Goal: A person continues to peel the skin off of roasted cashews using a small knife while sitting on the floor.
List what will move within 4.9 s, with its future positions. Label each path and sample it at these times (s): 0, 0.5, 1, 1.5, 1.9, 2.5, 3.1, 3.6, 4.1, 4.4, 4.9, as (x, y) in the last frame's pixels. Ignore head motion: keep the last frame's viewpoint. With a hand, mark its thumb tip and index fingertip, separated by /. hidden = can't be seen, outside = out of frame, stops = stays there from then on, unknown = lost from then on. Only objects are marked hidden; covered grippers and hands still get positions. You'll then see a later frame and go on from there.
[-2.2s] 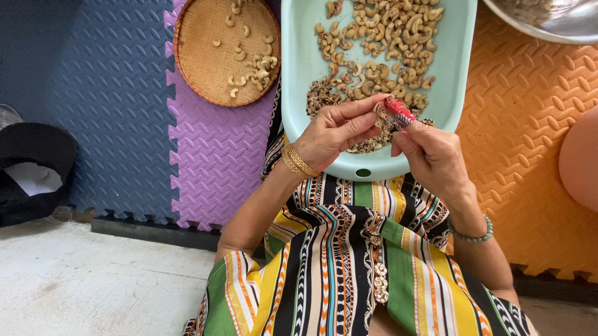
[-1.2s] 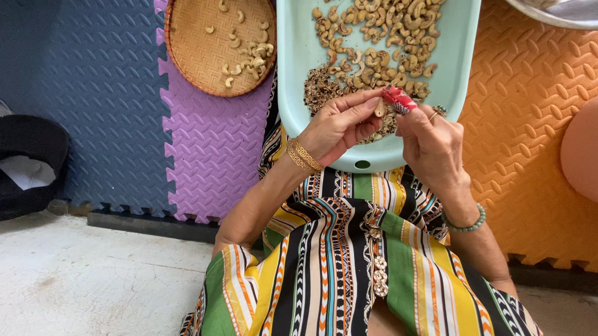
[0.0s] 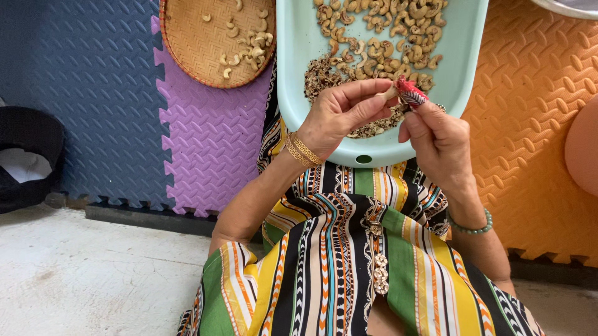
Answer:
small black-handled knife: (409, 106) (408, 108) (407, 105) (408, 103) (422, 102) (413, 113) stops
roasted cashew: (390, 93) (395, 94) (398, 92) (395, 94) (396, 101) (397, 99) (395, 95) (397, 88) (396, 86) (400, 92) (402, 90)
left hand: (382, 97)/(391, 82) (388, 99)/(395, 79) (391, 101)/(395, 79) (387, 104)/(392, 85) (386, 113)/(396, 96) (390, 107)/(400, 92) (390, 101)/(400, 84) (391, 97)/(402, 76) (391, 97)/(400, 75) (394, 101)/(406, 79) (394, 101)/(407, 78)
right hand: (411, 113)/(403, 94) (413, 117)/(406, 104) (411, 111)/(402, 101) (413, 107)/(405, 106) (428, 106)/(422, 79) (418, 119)/(408, 122) (420, 121)/(411, 101) (414, 120)/(406, 107) (418, 118)/(409, 125) (420, 116)/(416, 94) (422, 118)/(407, 105)

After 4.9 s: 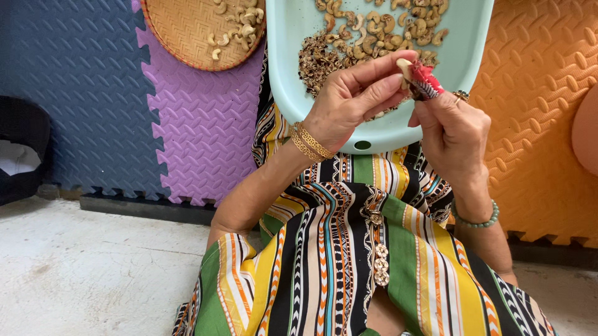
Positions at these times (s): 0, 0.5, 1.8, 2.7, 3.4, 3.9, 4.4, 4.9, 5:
small black-handled knife: (417, 96) (417, 94) (408, 98) (435, 76) (419, 83) (431, 82) (420, 96) stops
roasted cashew: (406, 70) (400, 75) (392, 78) hidden hidden hidden hidden hidden hidden
roasted cashew: hidden hidden hidden hidden (402, 41) (418, 69) (418, 65) (416, 69) (415, 69)
left hand: (397, 83)/(411, 56) (393, 86)/(407, 59) (386, 90)/(404, 64) (357, 11)/(357, 29) (394, 48)/(394, 34) (405, 81)/(418, 62) (406, 75)/(412, 62) (404, 79)/(411, 67) (402, 79)/(410, 67)
right hand: (426, 101)/(411, 87) (421, 100)/(416, 85) (418, 101)/(406, 99) (439, 78)/(438, 51) (420, 87)/(425, 54) (435, 84)/(428, 57) (427, 101)/(426, 75) stops

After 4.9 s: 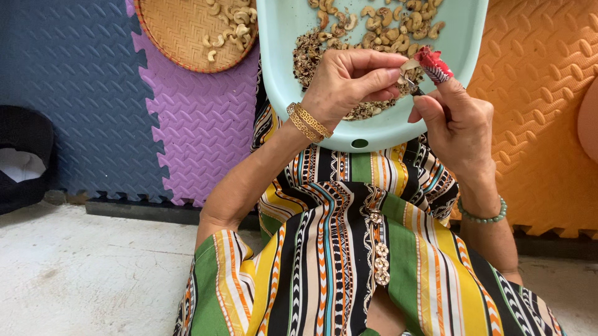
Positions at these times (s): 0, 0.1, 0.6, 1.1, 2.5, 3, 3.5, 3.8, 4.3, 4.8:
small black-handled knife: (417, 91) (417, 92) (418, 92) (415, 87) (421, 96) (417, 96) (416, 93) (420, 90) (420, 89) (436, 93)
roasted cashew: (410, 64) (409, 65) (409, 67) (404, 75) hidden hidden hidden hidden hidden hidden
left hand: (398, 75)/(405, 62) (396, 75)/(404, 63) (397, 77)/(405, 63) (394, 79)/(401, 67) (404, 77)/(409, 64) (394, 76)/(406, 56) (401, 81)/(414, 58) (402, 85)/(413, 64) (401, 88)/(414, 67) (393, 83)/(401, 60)
right hand: (420, 97)/(422, 71) (419, 97)/(422, 71) (420, 96)/(423, 73) (422, 94)/(417, 93) (431, 96)/(417, 63) (424, 103)/(414, 98) (420, 100)/(414, 80) (425, 96)/(423, 76) (426, 94)/(424, 78) (443, 95)/(441, 90)

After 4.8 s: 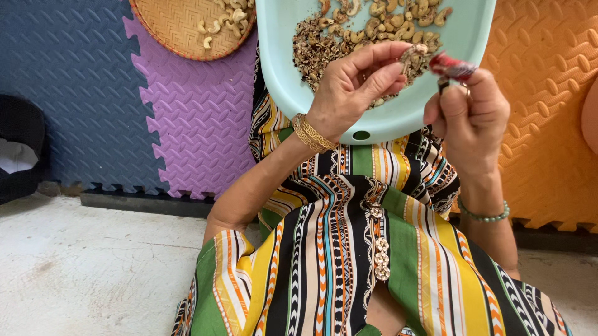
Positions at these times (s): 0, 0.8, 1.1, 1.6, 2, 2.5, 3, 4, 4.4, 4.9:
small black-handled knife: (443, 84) (425, 75) (422, 76) (424, 74) (425, 72) (429, 72) (426, 69) (440, 67) (428, 68) (429, 64)
left hand: (398, 73)/(407, 48) (410, 74)/(418, 42) (408, 71)/(417, 40) (412, 74)/(418, 42) (411, 73)/(418, 43) (406, 72)/(415, 42) (408, 72)/(412, 44) (411, 70)/(413, 42) (412, 69)/(416, 40) (408, 74)/(413, 46)
right hand: (450, 86)/(448, 81) (431, 80)/(419, 80) (427, 82)/(423, 58) (429, 80)/(417, 71) (430, 77)/(429, 50) (431, 76)/(432, 45) (429, 76)/(421, 69) (439, 70)/(435, 44) (430, 74)/(430, 59) (432, 69)/(430, 43)

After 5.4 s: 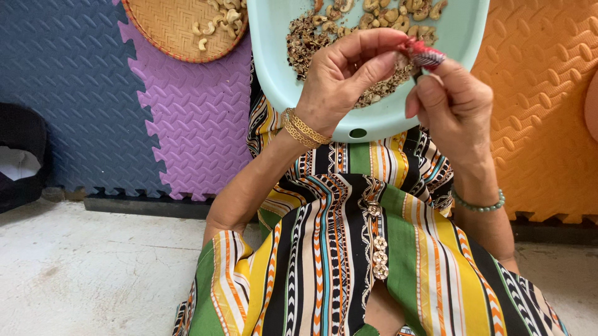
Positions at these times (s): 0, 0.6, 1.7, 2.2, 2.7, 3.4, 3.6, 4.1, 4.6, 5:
left hand: (392, 61)/(401, 36) (397, 56)/(398, 35) (400, 54)/(398, 30) (391, 46)/(394, 27) (408, 72)/(403, 18) (406, 70)/(401, 14) (404, 70)/(398, 14) (402, 75)/(403, 24) (401, 77)/(402, 30) (400, 80)/(402, 35)
right hand: (423, 77)/(412, 52) (420, 79)/(404, 85) (425, 80)/(418, 54) (423, 82)/(411, 62) (427, 83)/(429, 49) (425, 83)/(412, 79) (421, 84)/(412, 93) (420, 80)/(420, 55) (421, 77)/(418, 62) (422, 74)/(425, 51)

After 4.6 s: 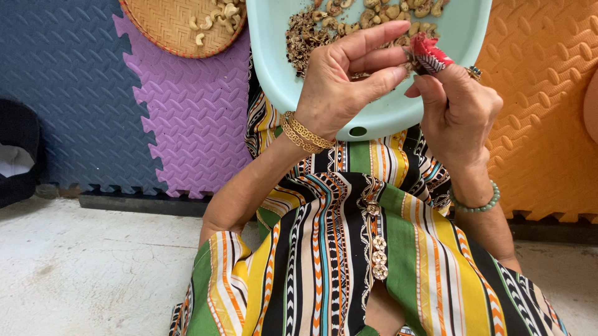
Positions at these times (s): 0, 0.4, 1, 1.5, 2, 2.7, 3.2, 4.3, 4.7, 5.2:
small black-handled knife: (420, 70) (421, 70) (418, 70) (439, 65) (453, 66) (446, 68) (445, 66) (446, 67) (448, 63) (411, 77)
mottled roasted cashew: (410, 61) (411, 60) (407, 65) (407, 67) (329, 20) hidden hidden hidden hidden hidden
roasted cashew: hidden hidden hidden hidden hidden hidden hidden hidden outside (391, 47)
left hand: (404, 76)/(405, 26) (403, 78)/(406, 32) (398, 79)/(405, 35) (398, 83)/(403, 38) (324, 33)/(325, 0) (344, 72)/(349, 64) (350, 14)/(345, 13) outside outside (394, 53)/(408, 34)
right hand: (424, 76)/(421, 60) (425, 73)/(428, 49) (423, 72)/(420, 56) (447, 65)/(435, 52) (457, 68)/(451, 40) (451, 71)/(440, 48) (450, 70)/(438, 48) (451, 69)/(439, 46) (450, 69)/(455, 33) (415, 83)/(409, 49)

